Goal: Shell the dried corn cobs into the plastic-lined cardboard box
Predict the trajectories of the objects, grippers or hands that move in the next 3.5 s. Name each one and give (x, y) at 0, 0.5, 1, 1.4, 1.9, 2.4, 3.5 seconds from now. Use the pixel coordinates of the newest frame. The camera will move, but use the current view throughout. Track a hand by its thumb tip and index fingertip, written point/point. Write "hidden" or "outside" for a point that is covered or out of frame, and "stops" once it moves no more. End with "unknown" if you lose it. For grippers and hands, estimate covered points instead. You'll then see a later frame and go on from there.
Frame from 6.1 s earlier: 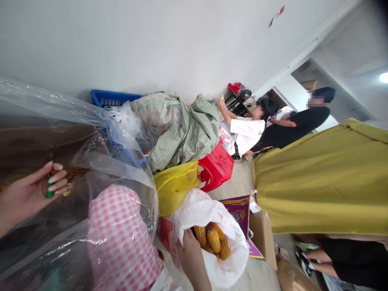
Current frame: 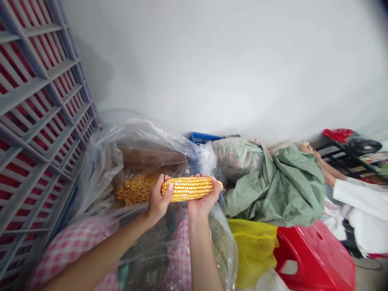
dried yellow corn cob: (191, 188) (180, 167) (159, 180) (162, 174) (167, 171) (156, 157) (169, 165)
small green-handled screwdriver: (164, 179) (156, 176) (149, 172) (144, 170) (163, 177) (159, 177) (187, 157)
left hand: (171, 185)/(171, 184) (169, 168)/(165, 160) (155, 159)/(160, 160) (139, 152)/(151, 156) (164, 161)/(173, 162) (157, 160)/(166, 156) (167, 175)/(179, 170)

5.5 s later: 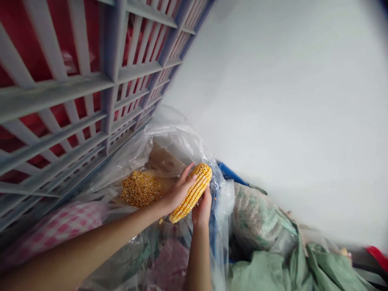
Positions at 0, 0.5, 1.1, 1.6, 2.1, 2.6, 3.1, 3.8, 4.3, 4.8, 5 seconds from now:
dried yellow corn cob: (192, 193) (186, 196) (183, 219) (183, 212) (185, 212) (178, 217) (180, 203) (184, 182) (181, 182) (168, 186) (171, 188)
small green-handled screwdriver: hidden (203, 192) (210, 190) (207, 187) (212, 199) (211, 200) (209, 199) (204, 189) (202, 202) (190, 207) (192, 204)
left hand: (195, 176)/(196, 164) (189, 169)/(196, 179) (185, 189)/(191, 197) (187, 182)/(193, 190) (194, 187)/(197, 195) (194, 188)/(195, 201) unknown
right hand: (206, 184)/(197, 183) (206, 186)/(198, 189) (206, 187)/(198, 189) (203, 189)/(196, 185) (203, 201)/(200, 190) (200, 200)/(195, 192) (200, 198)/(194, 193) (205, 191)/(199, 187) (204, 203)/(198, 207) (191, 207)/(189, 216) (193, 206)/(189, 213)

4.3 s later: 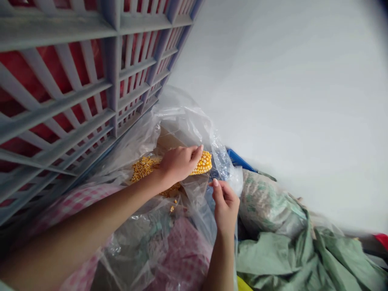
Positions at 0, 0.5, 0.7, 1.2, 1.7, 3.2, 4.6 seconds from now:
dried yellow corn cob: (192, 164) (178, 168) (181, 171) (179, 169) (185, 169) (189, 181) (192, 176)
small green-handled screwdriver: (213, 184) (200, 189) (202, 187) (200, 185) (200, 185) (219, 186) (219, 178)
left hand: (203, 148)/(194, 159) (200, 164)/(188, 168) (201, 162)/(189, 168) (198, 158)/(187, 164) (198, 157)/(187, 165) (202, 164)/(194, 174) (205, 152)/(203, 164)
right hand: (215, 184)/(209, 189) (201, 189)/(199, 197) (203, 188)/(199, 195) (201, 184)/(195, 188) (199, 180)/(195, 181) (219, 179)/(213, 182) (221, 174)/(218, 173)

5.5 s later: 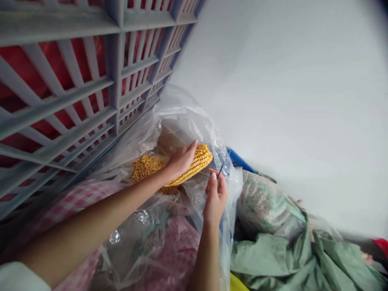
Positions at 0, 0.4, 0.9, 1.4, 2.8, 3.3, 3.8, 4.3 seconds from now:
dried yellow corn cob: (190, 166) (192, 167) (197, 167) (203, 181) (203, 182) (202, 184) (201, 185) (200, 187)
small green-handled screwdriver: (218, 175) (205, 171) hidden hidden hidden hidden hidden hidden
left hand: (198, 140)/(197, 154) (188, 142)/(201, 151) (203, 139)/(204, 142) (206, 155)/(204, 158) (204, 158)/(204, 160) (202, 157)/(201, 160) (200, 158)/(199, 163) (199, 160)/(196, 167)
right hand: (214, 175)/(209, 172) (202, 173)/(199, 170) (189, 178)/(199, 168) (199, 192)/(205, 178) (200, 191)/(204, 179) (201, 190)/(203, 179) (200, 190)/(201, 180) (200, 191)/(200, 183)

